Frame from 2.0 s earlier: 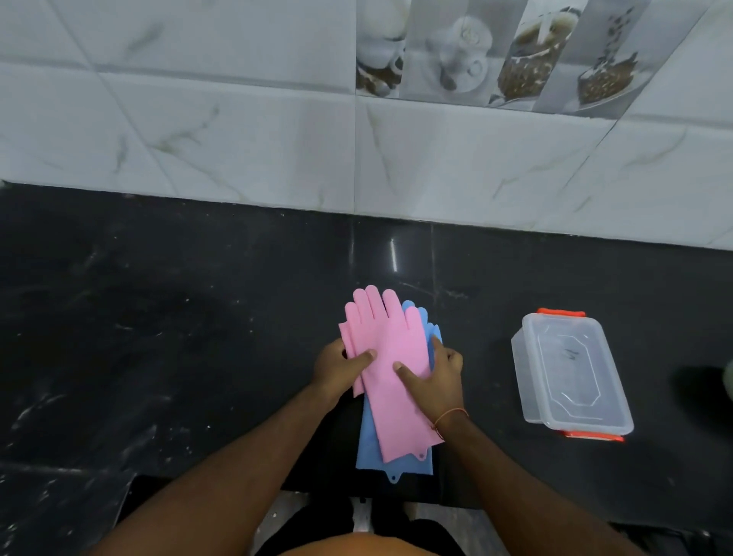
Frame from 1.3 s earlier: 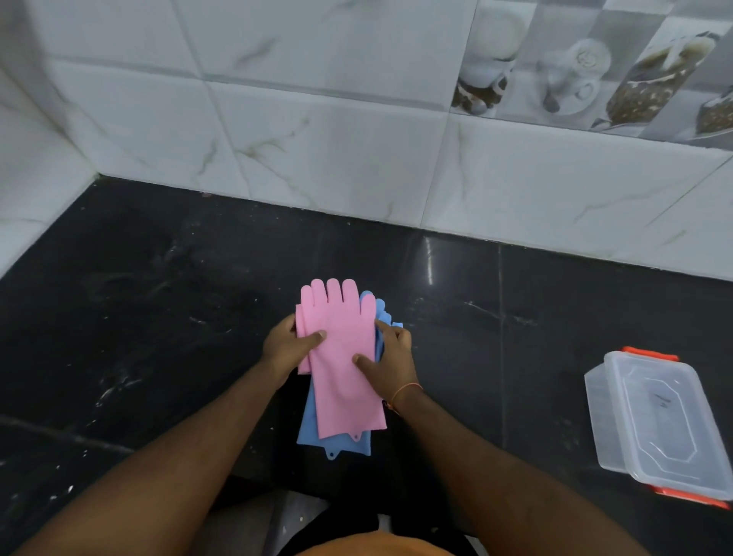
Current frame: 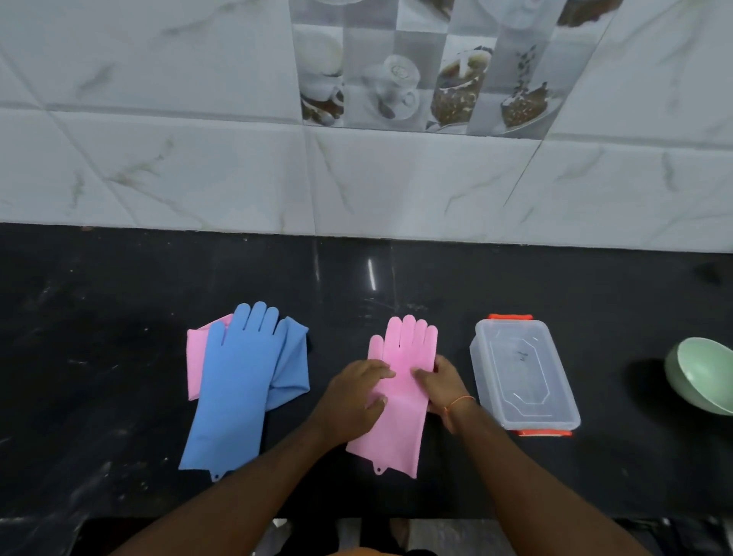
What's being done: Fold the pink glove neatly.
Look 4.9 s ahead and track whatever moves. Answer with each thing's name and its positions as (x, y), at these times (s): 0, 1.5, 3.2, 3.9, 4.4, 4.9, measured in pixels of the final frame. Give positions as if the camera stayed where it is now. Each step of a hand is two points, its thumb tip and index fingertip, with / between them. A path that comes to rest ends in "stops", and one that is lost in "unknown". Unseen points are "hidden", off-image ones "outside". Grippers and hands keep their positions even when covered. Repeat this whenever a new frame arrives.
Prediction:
pink rubber glove: (400, 393) (425, 395) (433, 394) stops
pink rubber glove: (198, 355) (198, 355) (258, 313) (316, 387) (350, 388) (352, 382)
left hand: (386, 394)/(394, 372) (380, 386)/(374, 341) (236, 333)/(240, 308) (309, 359)/(311, 359) (320, 395)/(315, 355) (324, 375)/(309, 354)
right hand: (412, 369)/(414, 359) (418, 398)/(431, 366) (273, 306)/(259, 330) (328, 374)/(327, 364) (375, 367)/(390, 357) (375, 385)/(373, 376)

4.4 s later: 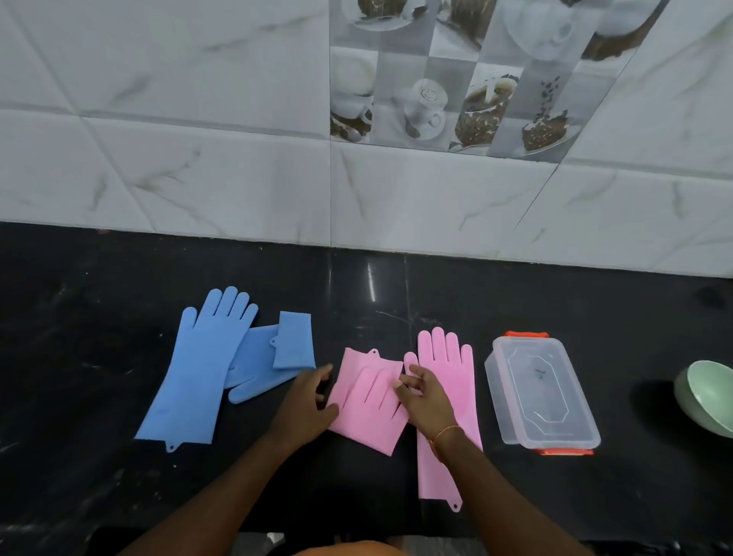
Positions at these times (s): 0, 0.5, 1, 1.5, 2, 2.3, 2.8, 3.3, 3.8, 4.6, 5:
pink rubber glove: (369, 401) (375, 395) (361, 372) (378, 400) (364, 409) (357, 408) (363, 408) (362, 409) (360, 411) (362, 405) (362, 405)
left hand: (337, 408)/(331, 367) (346, 387)/(331, 366) (346, 369)/(343, 350) (361, 366)/(362, 361) (350, 377)/(338, 356) (356, 373)/(339, 350) (380, 419)/(379, 374) (378, 425)/(378, 380) (376, 425)/(378, 382) (416, 402)/(417, 390) (494, 389)/(477, 373)
right hand: (393, 380)/(406, 370) (398, 399)/(394, 389) (388, 374)/(394, 342) (402, 406)/(395, 409) (384, 449)/(395, 432) (380, 473)/(384, 461) (398, 463)/(405, 450) (394, 469)/(403, 456) (390, 472)/(399, 459) (444, 463)/(450, 460) (473, 483)/(498, 466)

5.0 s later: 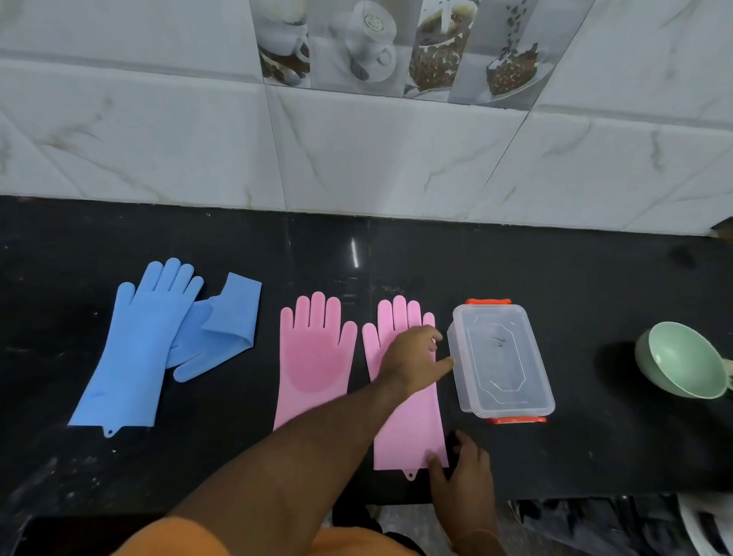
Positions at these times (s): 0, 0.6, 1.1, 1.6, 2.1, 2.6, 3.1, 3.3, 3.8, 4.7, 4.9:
pink rubber glove: (408, 395) (392, 384) (319, 376) (312, 376) (310, 378) (310, 385) (309, 388) stops
pink rubber glove: (313, 381) (313, 381) (313, 381) (313, 381) (313, 381) (305, 388) stops
left hand: (452, 360)/(437, 343) (400, 324)/(402, 320) (285, 324)/(280, 330) (274, 322)/(273, 328) (283, 333)/(274, 331) (274, 333)/(274, 327) (279, 333)/(276, 336) (285, 349)/(277, 346) (270, 418)/(267, 422) (341, 338)/(330, 315) (344, 340)/(332, 322)
right hand: (428, 453)/(455, 435) (385, 450)/(395, 453) (305, 454)/(307, 442) (290, 459)/(289, 445) (294, 427)/(307, 418) (344, 368)/(345, 375) (345, 375)/(346, 383) (341, 373)/(346, 380) (335, 408)/(342, 417) (338, 432)/(334, 425) (332, 427)/(329, 420)

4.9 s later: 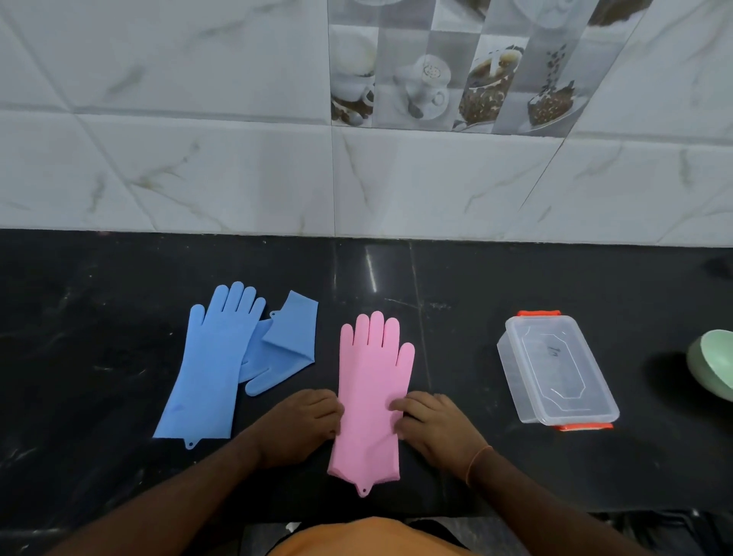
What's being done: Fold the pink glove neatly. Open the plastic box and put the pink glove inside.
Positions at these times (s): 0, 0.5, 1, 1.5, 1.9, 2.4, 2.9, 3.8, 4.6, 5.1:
pink rubber glove: (371, 399) (377, 362) (378, 363) (380, 346) (379, 350) (374, 354) (380, 354) (373, 341) stops
pink rubber glove: (369, 401) (375, 364) (377, 364) (379, 347) (379, 351) (373, 355) (380, 355) (372, 343) stops
clear plastic box with orange clips: (557, 371) (557, 371) (557, 371) (557, 371) (557, 371) (557, 371) (557, 371) (549, 371) (465, 365) (465, 361)
clear plastic lid: (562, 368) (562, 368) (562, 368) (562, 368) (562, 368) (562, 368) (562, 368) (553, 367) (464, 361) (462, 360)
left hand: (406, 350)/(390, 335) (344, 362)/(344, 364) (350, 365)/(349, 368) (353, 334)/(349, 337) (360, 336)/(339, 321) (353, 340)/(339, 336) (380, 332)/(362, 309) (509, 327)/(502, 306) (412, 353)/(421, 372) (407, 342)/(390, 346)
right hand: (401, 435)/(395, 428) (407, 374)/(409, 386) (399, 371)/(409, 384) (406, 338)/(411, 347) (401, 343)/(412, 339) (394, 340)/(406, 325) (401, 347)/(416, 335) (606, 404)/(598, 411) (523, 335)/(503, 340) (526, 341)/(513, 347)

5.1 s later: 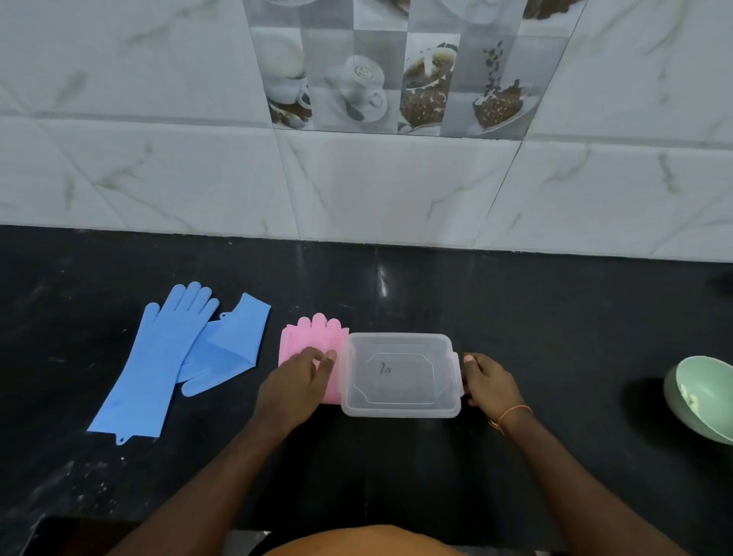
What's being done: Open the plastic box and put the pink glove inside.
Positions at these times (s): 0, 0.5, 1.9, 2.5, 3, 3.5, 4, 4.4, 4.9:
pink rubber glove: (312, 350) (312, 350) (312, 350) (312, 350) (306, 360) (267, 341) (285, 321) (345, 346) (404, 372)
pink rubber glove: (309, 351) (309, 351) (309, 351) (309, 351) (305, 362) (265, 343) (283, 323) (344, 348) (403, 374)
clear plastic lid: (400, 374) (392, 375) (403, 306) (404, 296) stops
left hand: (334, 352)/(324, 355) (371, 412)/(350, 324) (375, 387)/(361, 335) (344, 386)/(322, 333) (310, 364)/(284, 346) (273, 338)/(271, 330) (295, 332)/(293, 310) (328, 342)/(324, 330) (378, 378)/(365, 344)
right hand: (469, 358)/(457, 363) (394, 424)/(372, 337) (398, 268)/(389, 272) (363, 288)/(356, 279) (316, 365)/(320, 360) (295, 344)/(298, 310) (311, 343)/(322, 333) (377, 357)/(382, 341) (428, 374)/(437, 355)

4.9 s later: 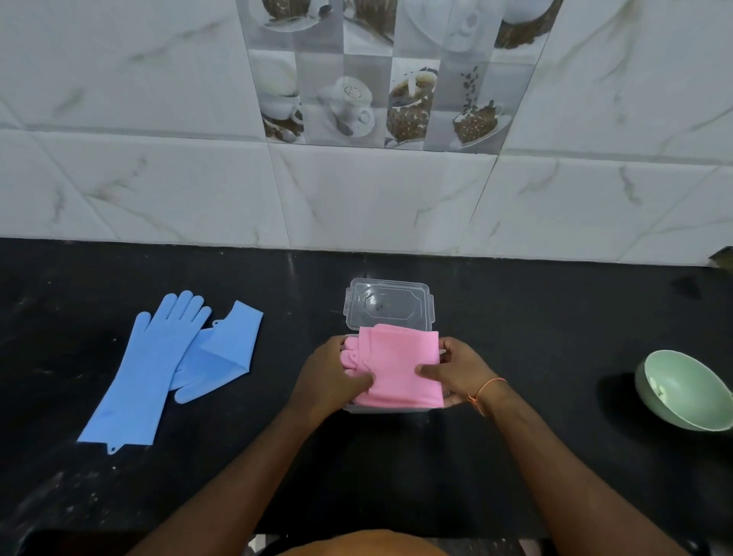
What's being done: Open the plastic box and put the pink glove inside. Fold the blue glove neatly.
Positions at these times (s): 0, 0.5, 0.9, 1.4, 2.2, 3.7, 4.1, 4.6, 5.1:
blue rubber glove: (219, 353) (219, 353) (219, 353) (219, 353) (219, 353) (219, 353) (230, 347) (230, 351) (292, 384)
clear plastic box with orange clips: (394, 390) (394, 390) (394, 390) (394, 390) (389, 368) (459, 376) stops
left hand: (371, 377)/(357, 345) (381, 364)/(392, 335) (372, 382)/(380, 357) (367, 376)/(373, 366) (376, 412)/(345, 333) (294, 362)/(285, 317) (204, 377)/(196, 340) (193, 394)/(193, 358) (215, 385)/(248, 365)
right hand: (417, 372)/(426, 354) (405, 365)/(395, 333) (408, 387)/(387, 352) (408, 393)/(390, 358) (415, 366)/(414, 327) (321, 360)/(332, 317) (233, 367)/(245, 332) (261, 348)/(261, 354) (278, 426)/(274, 431)

